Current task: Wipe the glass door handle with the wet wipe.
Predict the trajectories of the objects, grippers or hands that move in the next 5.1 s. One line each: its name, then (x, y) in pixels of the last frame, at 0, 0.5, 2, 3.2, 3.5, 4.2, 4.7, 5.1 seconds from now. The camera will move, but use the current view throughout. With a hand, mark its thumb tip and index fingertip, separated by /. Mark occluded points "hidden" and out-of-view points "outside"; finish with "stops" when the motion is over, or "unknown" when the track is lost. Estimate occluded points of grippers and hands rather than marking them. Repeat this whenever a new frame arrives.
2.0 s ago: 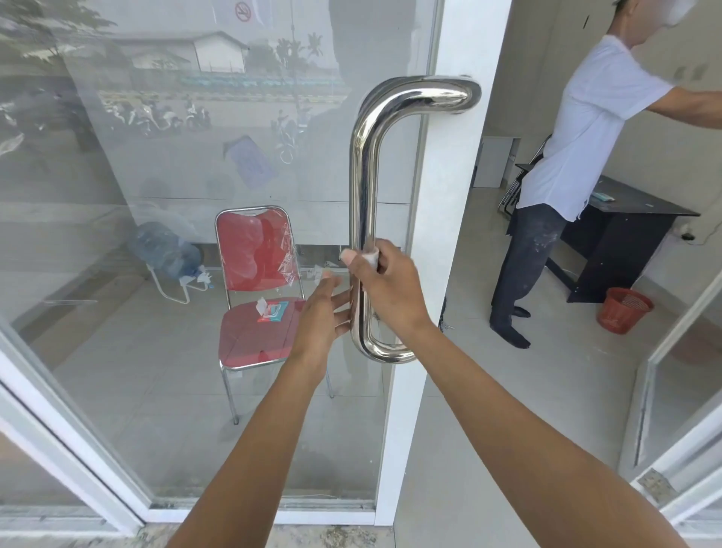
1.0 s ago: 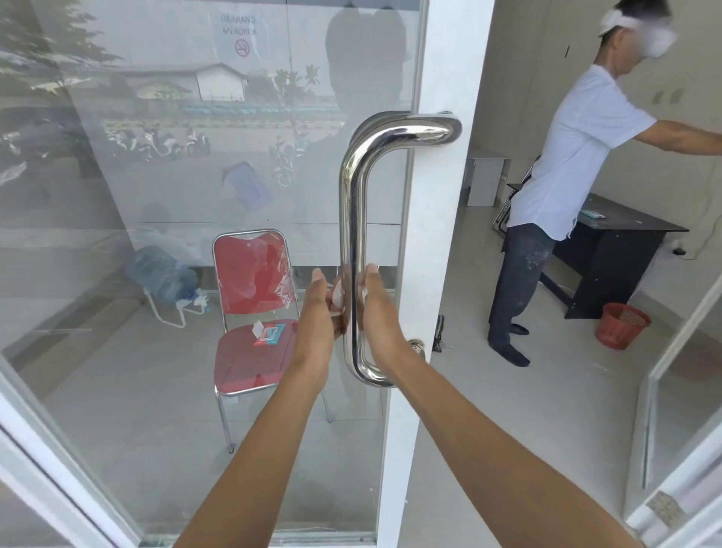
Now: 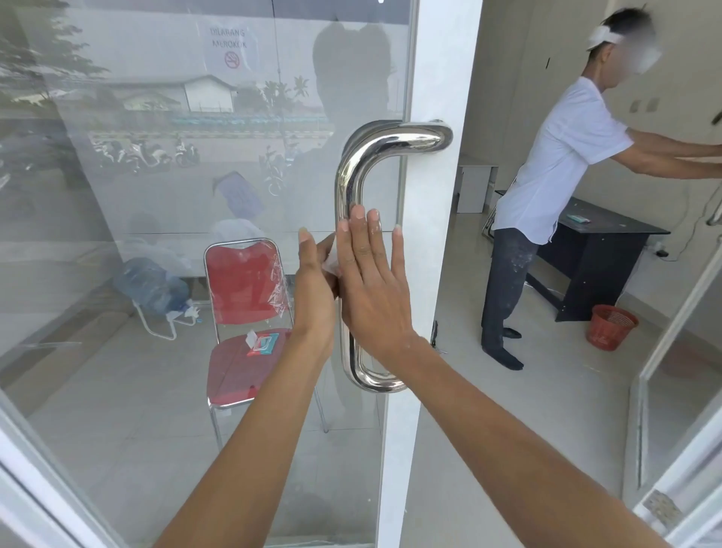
white wet wipe: (332, 264) hidden (495, 304) (475, 295) (454, 284) (362, 261) (323, 251) (307, 254)
left hand: (311, 233)/(356, 227) (295, 204)/(329, 200) (484, 299)/(492, 285) (464, 287)/(470, 289) (448, 277)/(452, 284) (352, 256)/(357, 262) (316, 250)/(314, 249) (298, 255)/(300, 250)
right hand: (351, 266)/(348, 220) (342, 136)/(365, 149) (500, 277)/(477, 271) (482, 287)/(476, 286) (455, 274)/(452, 276) (368, 255)/(367, 258) (331, 245)/(329, 247) (314, 249)/(314, 250)

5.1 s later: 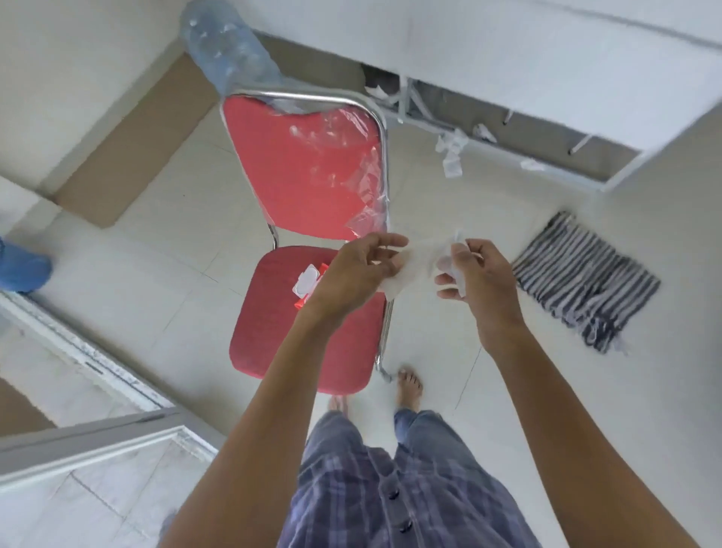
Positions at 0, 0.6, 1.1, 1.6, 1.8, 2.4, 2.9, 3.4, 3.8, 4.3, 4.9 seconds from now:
white wet wipe: (423, 266) (458, 398) outside outside outside hidden hidden hidden hidden hidden hidden
left hand: (393, 266)/(407, 247) (462, 371)/(462, 382) outside outside outside unknown
right hand: (457, 245)/(452, 251) (498, 422)/(475, 424) outside outside outside unknown

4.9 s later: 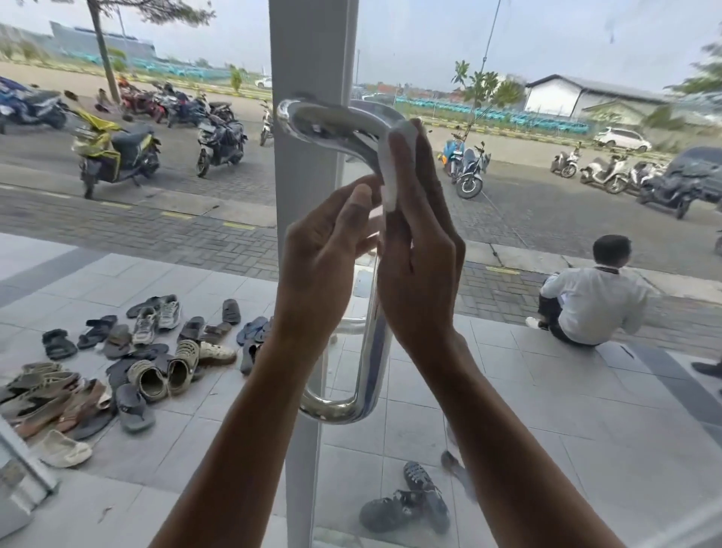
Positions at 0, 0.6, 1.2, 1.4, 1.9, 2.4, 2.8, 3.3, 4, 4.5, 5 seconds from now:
white wet wipe: (394, 158) (338, 92) (280, 85) (263, 83) (309, 109) (389, 260) (368, 352) (360, 424) (332, 405) (301, 438) (299, 427)
left hand: (360, 195)/(382, 172) (312, 154)/(316, 126) (268, 138)/(294, 129) (257, 143)/(289, 127) (278, 162)/(316, 151) (341, 244)/(366, 228) (341, 305)/(352, 294) (329, 388)/(340, 380) (305, 429)/(316, 416) (293, 439)/(298, 429) (306, 437)/(306, 428)
right hand: (397, 198)/(399, 147) (342, 148)/(305, 110) (258, 104)/(264, 119) (278, 126)/(258, 127) (323, 147)/(309, 144) (370, 264)/(417, 229) (376, 333)/(372, 323) (352, 413)/(368, 396) (347, 431)/(332, 393) (323, 447)/(307, 431) (317, 430)/(313, 428)

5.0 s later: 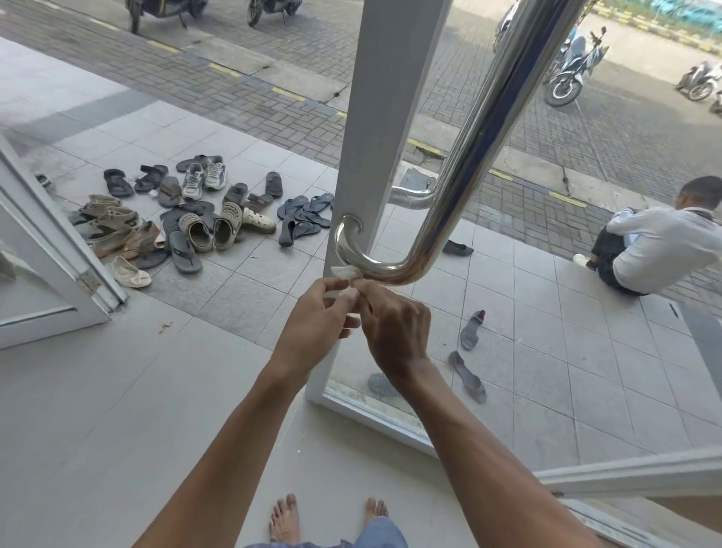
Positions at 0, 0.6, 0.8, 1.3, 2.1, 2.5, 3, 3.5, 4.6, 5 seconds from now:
white wet wipe: (345, 278) (351, 275) (350, 263) (347, 229) (392, 256) (364, 245) (401, 294) (460, 239) (498, 164) outside
left hand: (352, 287)/(352, 281) (357, 271)/(363, 274) (358, 268)/(369, 274) (341, 229)/(360, 221) (384, 259)/(393, 261) (344, 242)/(351, 228) (359, 270)/(380, 276) (424, 270)/(426, 273) (472, 137)/(502, 133) outside
right hand: (362, 286)/(359, 283) (366, 292)/(358, 281) (372, 295)/(363, 281) (404, 299)/(392, 299) (416, 253)/(393, 249) (396, 235)/(362, 242) (409, 284)/(388, 281) (474, 231)/(458, 218) (508, 163)/(511, 128) (561, 37)/outside

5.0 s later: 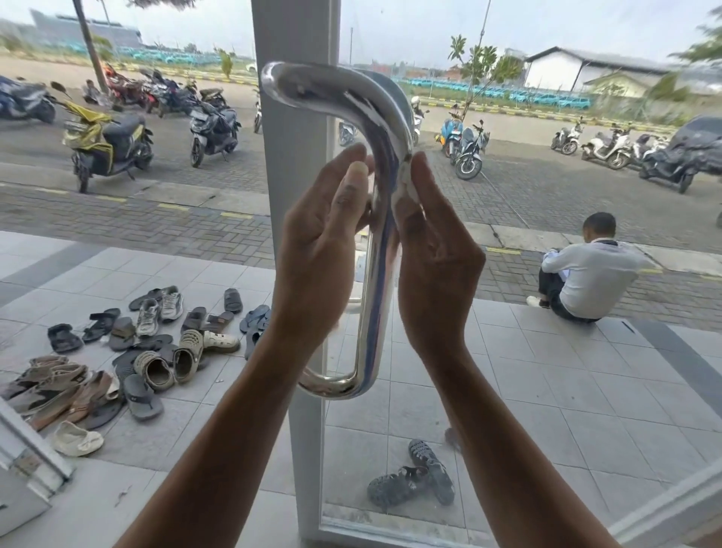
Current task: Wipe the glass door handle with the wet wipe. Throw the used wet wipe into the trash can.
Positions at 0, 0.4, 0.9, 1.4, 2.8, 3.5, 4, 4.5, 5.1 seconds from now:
white wet wipe: (407, 181) (356, 79) (355, 74) (270, 44) (399, 264) (433, 377) (583, 510) outside outside
left hand: (354, 173)/(375, 144) (322, 138)/(334, 113) (290, 118)/(292, 105) (268, 85)/(288, 52) (344, 259)/(361, 246) (420, 406)/(424, 399) (573, 505)/(566, 491) outside outside
right hand: (401, 206)/(430, 159) (360, 135)/(343, 93) (340, 69)/(341, 48) (274, 40)/(266, 75) (425, 242)/(368, 241) (426, 369)/(424, 353) (587, 488)/(592, 511) outside outside

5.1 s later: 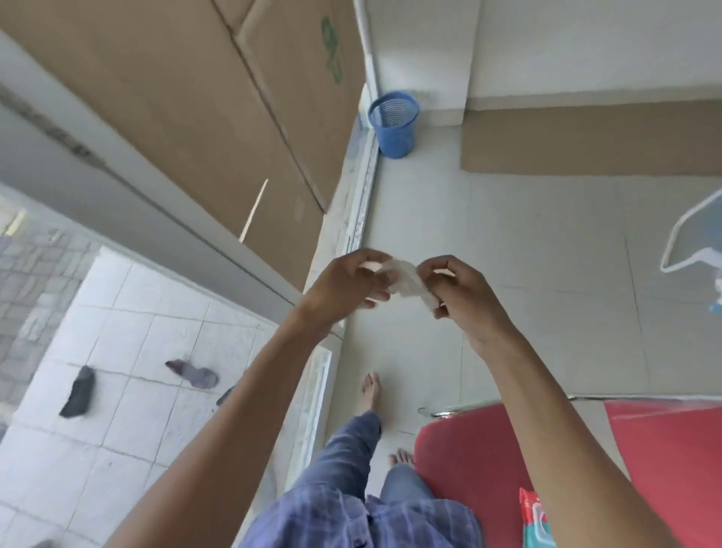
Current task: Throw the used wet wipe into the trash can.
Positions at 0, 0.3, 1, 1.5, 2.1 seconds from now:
white wet wipe: (406, 280) (425, 169) (472, 4) outside outside
left hand: (394, 274)/(396, 268) (411, 159)/(411, 166) outside outside outside
right hand: (427, 279)/(417, 278) (440, 165)/(433, 160) outside outside outside

